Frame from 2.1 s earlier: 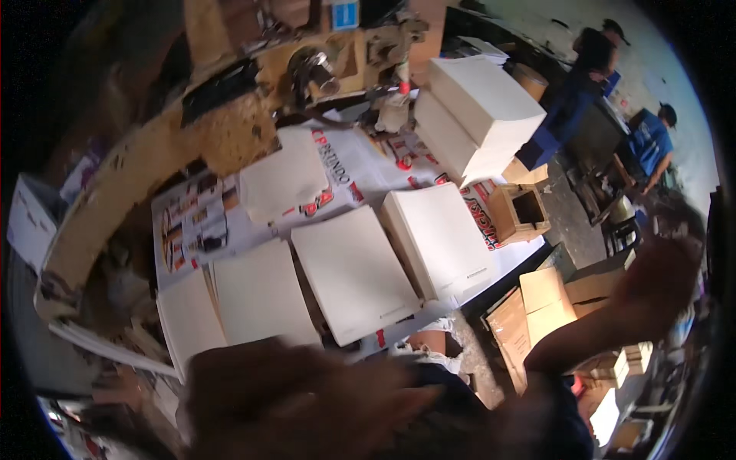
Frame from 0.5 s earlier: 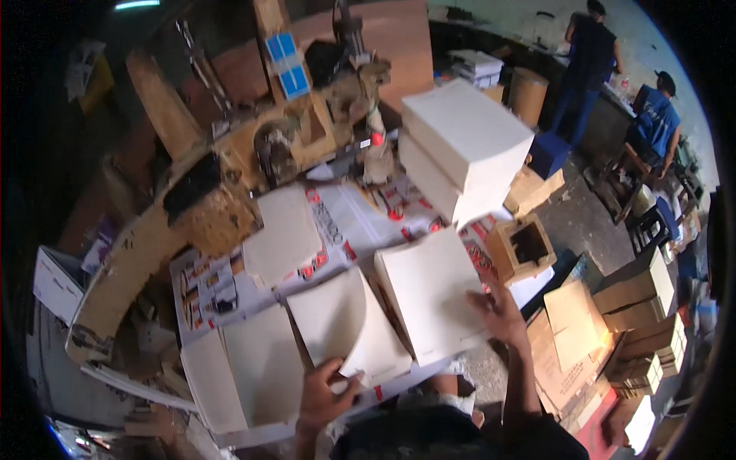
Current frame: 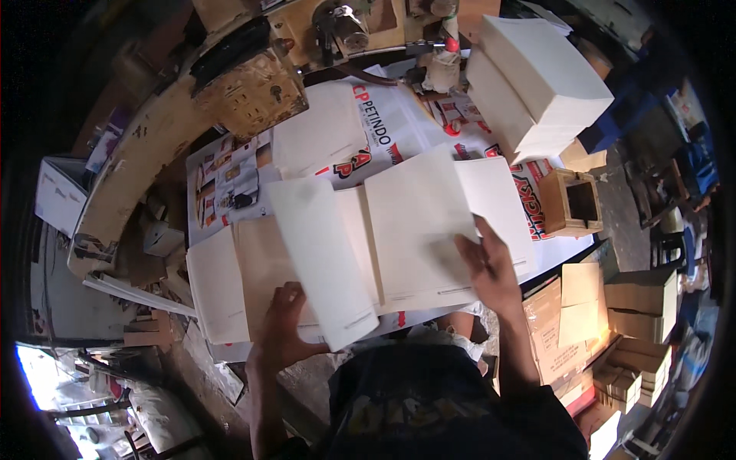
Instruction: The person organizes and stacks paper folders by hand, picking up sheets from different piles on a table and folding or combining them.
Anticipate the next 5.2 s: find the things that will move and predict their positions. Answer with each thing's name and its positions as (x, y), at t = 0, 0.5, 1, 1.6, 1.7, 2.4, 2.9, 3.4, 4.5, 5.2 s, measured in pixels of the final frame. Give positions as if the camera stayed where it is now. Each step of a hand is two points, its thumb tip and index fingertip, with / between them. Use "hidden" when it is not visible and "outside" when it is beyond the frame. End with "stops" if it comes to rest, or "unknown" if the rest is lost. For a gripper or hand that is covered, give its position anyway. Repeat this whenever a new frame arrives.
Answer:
bunch of white paper sheets: (423, 228) (403, 246) (397, 239) (359, 244) (322, 260) (264, 291) (601, 231) (583, 239) (475, 220) (403, 239)
left hand: (336, 342)/(317, 292) (309, 334)/(305, 307) (293, 326)/(290, 299) (219, 326)/(206, 306) (208, 330)/(203, 310) (240, 330)/(190, 292) (508, 264)/(502, 242) (506, 261)/(504, 256) (351, 302)/(340, 290) (279, 322)/(274, 315)
right hand: (466, 246)/(472, 216) (436, 243)/(430, 238) (414, 261)/(426, 233) (410, 257)/(407, 230) (381, 265)/(382, 233) (335, 288)/(327, 251) (620, 272)/(623, 253) (611, 257)/(616, 243) (508, 233)/(503, 204) (423, 240)/(422, 219)

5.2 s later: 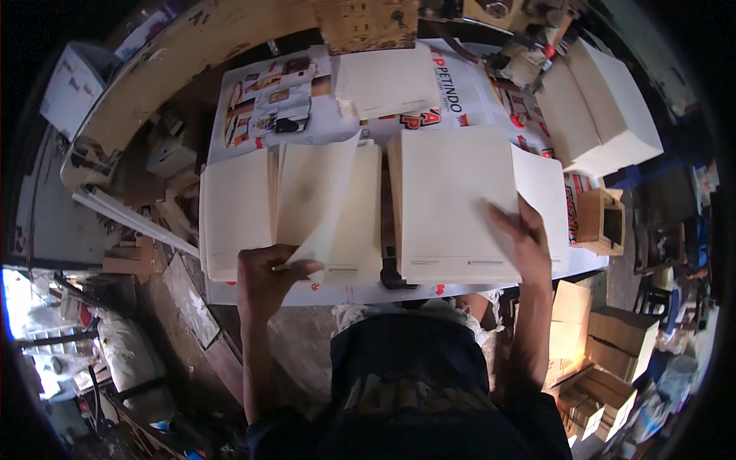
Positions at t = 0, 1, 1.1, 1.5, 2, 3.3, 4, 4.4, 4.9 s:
bunch of white paper sheets: (458, 205) (234, 211) stops
bunch of white paper sheets: hidden (546, 211) (546, 211) (550, 215) (538, 216) (450, 210) (309, 196) (323, 196) (649, 268)
left hand: (309, 263)/(303, 254) (200, 240)/(193, 235) (199, 237)/(180, 229) (469, 267)/(465, 245) (410, 241)/(402, 239) (311, 270)/(305, 251) (256, 241)/(238, 216) (294, 235)/(261, 196) (548, 248)/(556, 223)
right hand: (492, 208)/(489, 189) (530, 226)/(549, 207) (553, 237)/(575, 225) (567, 251)/(578, 242) (543, 257)/(542, 238) (477, 249)/(488, 224) (347, 256)/(350, 216) (444, 239)/(413, 213) (625, 309)/(624, 303)

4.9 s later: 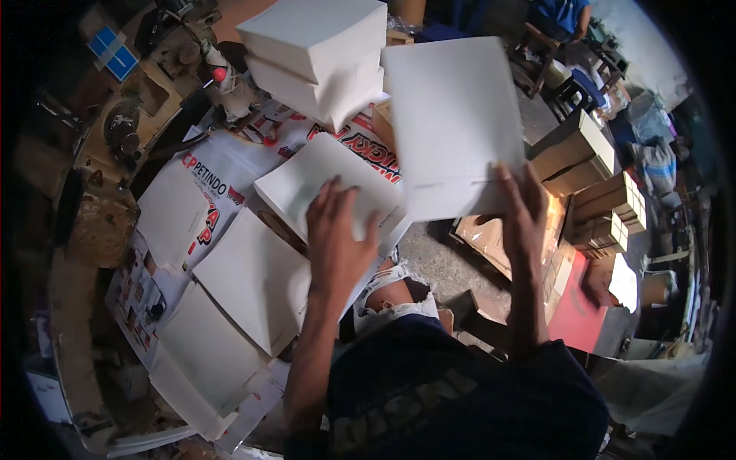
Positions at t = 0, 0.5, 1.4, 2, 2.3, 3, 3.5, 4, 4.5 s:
bunch of white paper sheets: (455, 129) (415, 168) (344, 193) (270, 275) (274, 265) (217, 349) (196, 378) (184, 394) (184, 394)
bunch of white paper sheets: hidden hidden hidden hidden hidden (313, 213) (313, 213) (341, 196) (336, 211)
left hand: (367, 216)/(350, 192) (337, 245)/(324, 242) (269, 324)/(265, 320) (264, 385)/(240, 370) (236, 390)/(238, 399) (211, 393)/(197, 390) (195, 418)/(186, 417) (269, 324)/(257, 315) (253, 337)/(246, 334)
right hand: (502, 173)/(503, 163) (469, 183)/(472, 171) (392, 210)/(397, 184) (316, 273)/(327, 249) (312, 282)/(317, 248) (256, 382)/(234, 353) (281, 401)/(265, 395) (400, 199)/(407, 177) (388, 214)/(385, 196)

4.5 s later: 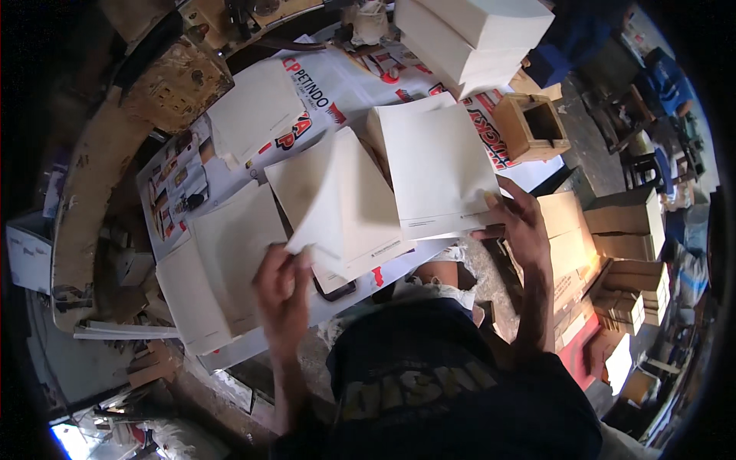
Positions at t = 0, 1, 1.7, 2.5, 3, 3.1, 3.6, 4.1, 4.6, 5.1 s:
bunch of white paper sheets: (442, 170) (326, 203) (206, 249) (609, 165) (558, 154) (543, 154) (440, 155) (430, 153) (349, 196) (345, 199)
left hand: (311, 262)/(303, 255) (195, 334)/(201, 330) (187, 319)/(164, 303) (487, 197)/(473, 180) (459, 177)/(452, 179) (433, 183)/(425, 186) (393, 256)/(373, 242) (290, 289)/(276, 272) (278, 311)/(267, 307) (194, 328)/(196, 325)
right hand: (491, 194)/(489, 178) (384, 245)/(384, 213) (291, 298)/(279, 250) (618, 218)/(620, 202) (591, 197)/(590, 189) (582, 193)/(582, 181) (501, 158)/(492, 155) (472, 175)/(469, 151) (405, 207)/(411, 187) (391, 214)/(385, 188)

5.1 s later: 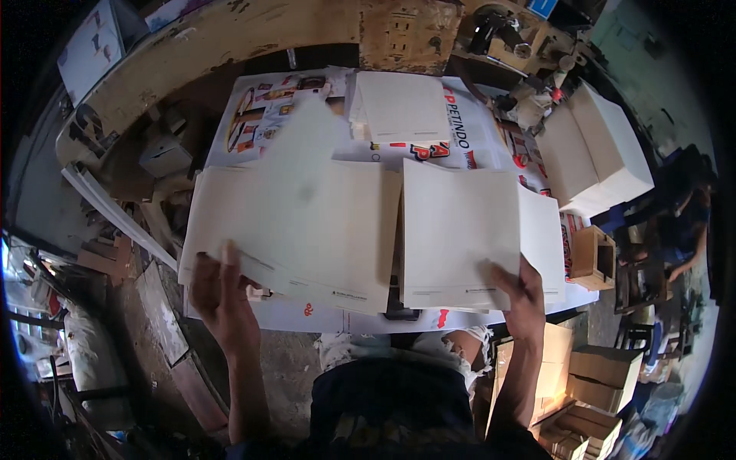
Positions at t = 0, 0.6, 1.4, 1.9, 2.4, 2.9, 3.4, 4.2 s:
bunch of white paper sheets: (460, 236) (330, 231) (208, 228) (230, 235) stops
bunch of white paper sheets: hidden (539, 244) (539, 244) (523, 244) (547, 246) (470, 238) (471, 228) (335, 209)
left hand: (237, 257)/(238, 256) (270, 255)/(259, 235) (180, 237)/(162, 222) (471, 300)/(470, 276) (425, 278)/(417, 274) (368, 326)/(374, 261) (305, 272)/(293, 265) (266, 226)/(229, 165)
right hand: (497, 270)/(497, 246) (352, 277)/(352, 240) (436, 348)/(429, 335) (552, 267)/(564, 255) (574, 268)/(577, 252) (516, 259)/(517, 239) (506, 257)/(510, 226) (419, 264)/(421, 202)

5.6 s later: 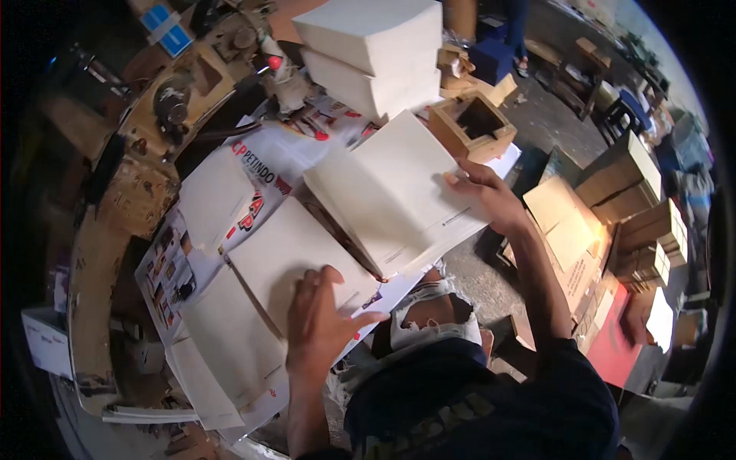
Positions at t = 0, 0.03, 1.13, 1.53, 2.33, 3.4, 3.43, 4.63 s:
bunch of white paper sheets: (416, 184) (409, 184) (310, 258) (302, 278) (212, 369) (188, 378) (188, 376) (185, 383)
bunch of white paper sheets: hidden hidden hidden hidden (360, 211) (360, 211) (360, 211) (301, 265)
left hand: (370, 300)/(339, 280) (367, 303)/(337, 284) (298, 379)/(261, 348) (242, 376)/(237, 371) (205, 389)/(187, 381) (189, 367)/(181, 364) (184, 363)/(175, 360) (280, 376)/(260, 357)
right hand: (458, 178)/(458, 163) (452, 177)/(453, 163) (357, 241)/(358, 210) (344, 270)/(335, 233) (253, 374)/(238, 345) (356, 344)/(342, 335) (367, 324)/(353, 311) (364, 238)/(366, 215)

